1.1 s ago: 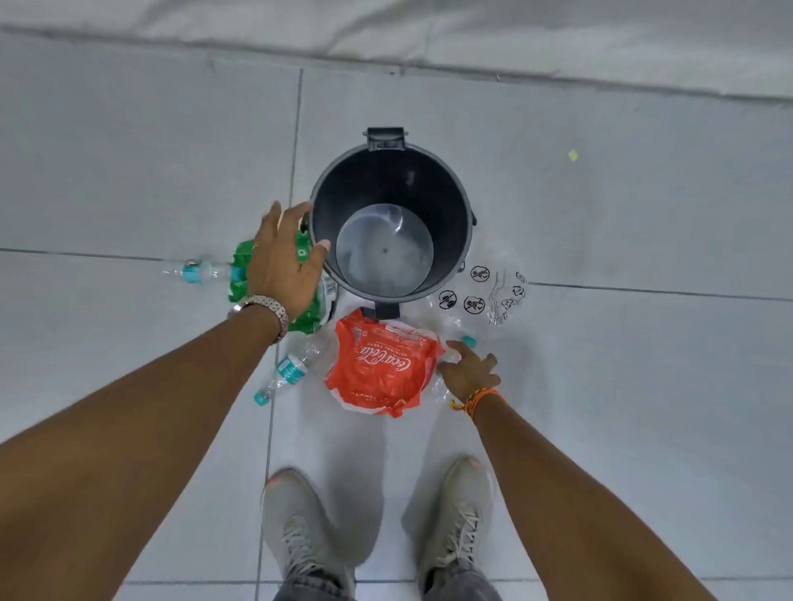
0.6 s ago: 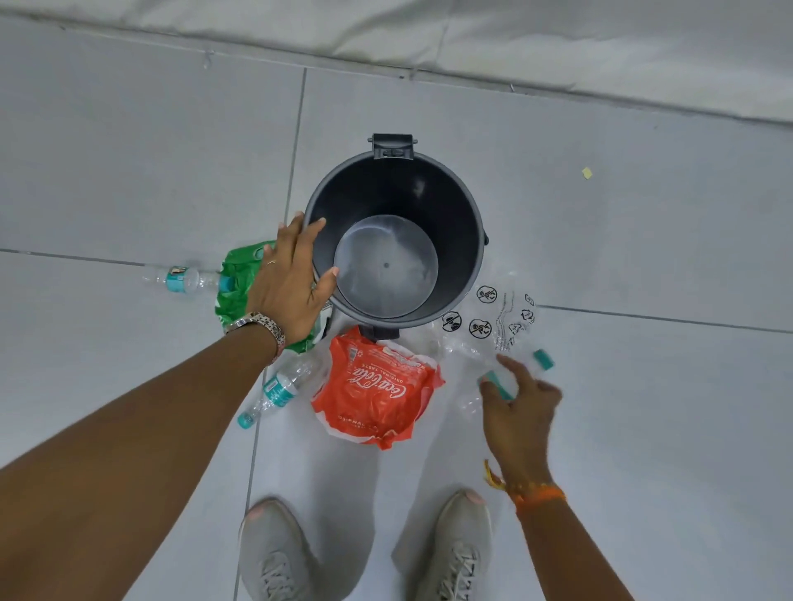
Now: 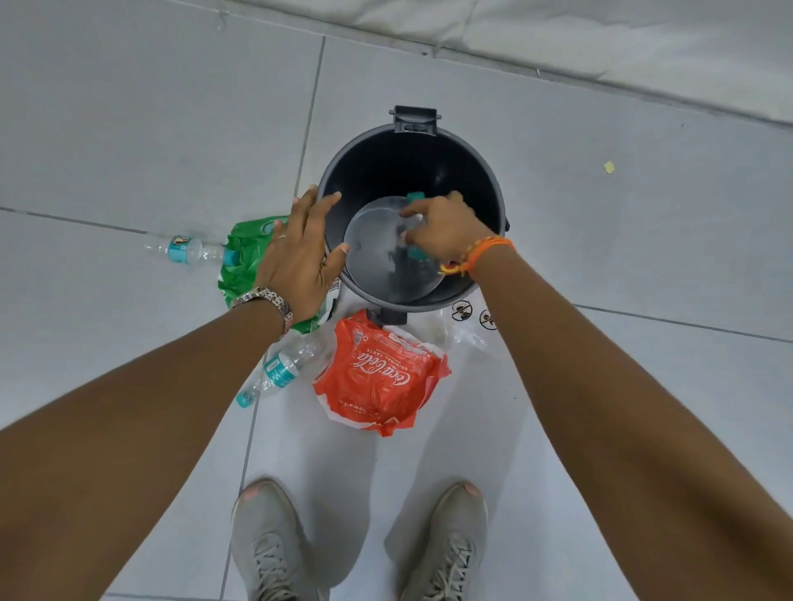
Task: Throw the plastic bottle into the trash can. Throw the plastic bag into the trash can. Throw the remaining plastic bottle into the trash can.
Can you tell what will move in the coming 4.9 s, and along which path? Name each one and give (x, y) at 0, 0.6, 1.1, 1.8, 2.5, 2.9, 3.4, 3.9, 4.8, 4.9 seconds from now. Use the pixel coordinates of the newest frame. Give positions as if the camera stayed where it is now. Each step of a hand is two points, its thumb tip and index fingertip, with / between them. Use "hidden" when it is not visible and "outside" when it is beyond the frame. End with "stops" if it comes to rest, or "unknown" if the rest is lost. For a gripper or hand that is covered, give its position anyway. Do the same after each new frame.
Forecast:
clear printed plastic bag: (468, 320) (468, 320) (607, 206) (385, 243) (401, 241) (401, 241) hidden hidden hidden hidden
red Coca-Cola plastic wrapper: (380, 372) (380, 372) (380, 372) (380, 372) (382, 369) (518, 398) (415, 217) (401, 221) stops
clear plastic bottle with teal label: (280, 371) (280, 371) (280, 371) (280, 371) (280, 371) (280, 371) (280, 371) (280, 371) (270, 310) (296, 260)
left hand: (346, 241)/(334, 198) (350, 241)/(337, 197) (349, 241)/(333, 199) (348, 242)/(329, 198) (350, 242)/(332, 197) (345, 245)/(329, 199) (348, 245)/(328, 196) (292, 259)/(279, 227) (284, 324)/(262, 289) (313, 271)/(275, 229)
right hand: (408, 235)/(400, 211) (466, 381)/(450, 344) (512, 312)/(551, 264) (397, 233)/(402, 250) (428, 367)/(422, 367) (611, 376)/(616, 369) (473, 218)/(467, 201) (495, 201)/(496, 193) (497, 232)/(509, 191) (497, 231)/(509, 191)

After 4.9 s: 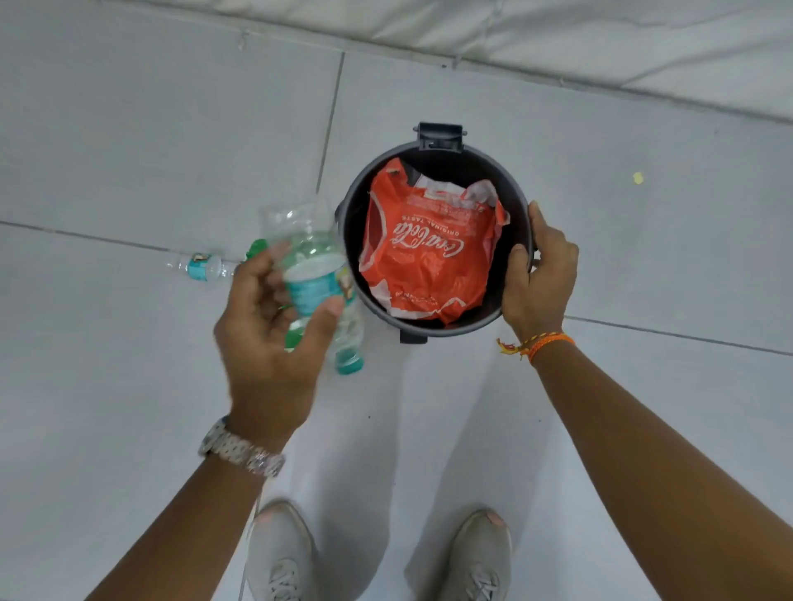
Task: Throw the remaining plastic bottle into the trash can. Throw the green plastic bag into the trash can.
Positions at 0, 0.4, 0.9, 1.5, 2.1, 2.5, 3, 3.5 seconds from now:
clear plastic bottle with teal label: (315, 283) (427, 239) (427, 239) (427, 239) (427, 239) (427, 239) (427, 239) hidden
clear plastic bottle with teal label: (204, 266) (204, 266) (216, 270) (230, 236) (464, 259) (464, 259) (464, 259) hidden
green Sprite plastic wrapper: (294, 295) (294, 295) (294, 295) (294, 295) (294, 295) (300, 286) (120, 168) (446, 217)
left hand: (333, 300)/(295, 255) (350, 233)/(336, 208) (204, 303)/(205, 261) (254, 234)/(222, 227) (330, 219)/(316, 213) (316, 375)/(313, 353) (313, 263)/(245, 199) (417, 307)/(385, 322)
right hand: (524, 250)/(536, 207) (526, 246)/(536, 206) (530, 246)/(539, 206) (528, 248)/(536, 209) (529, 244)/(537, 208) (529, 243)/(537, 210) (526, 244)/(535, 207) (513, 248)/(543, 183)

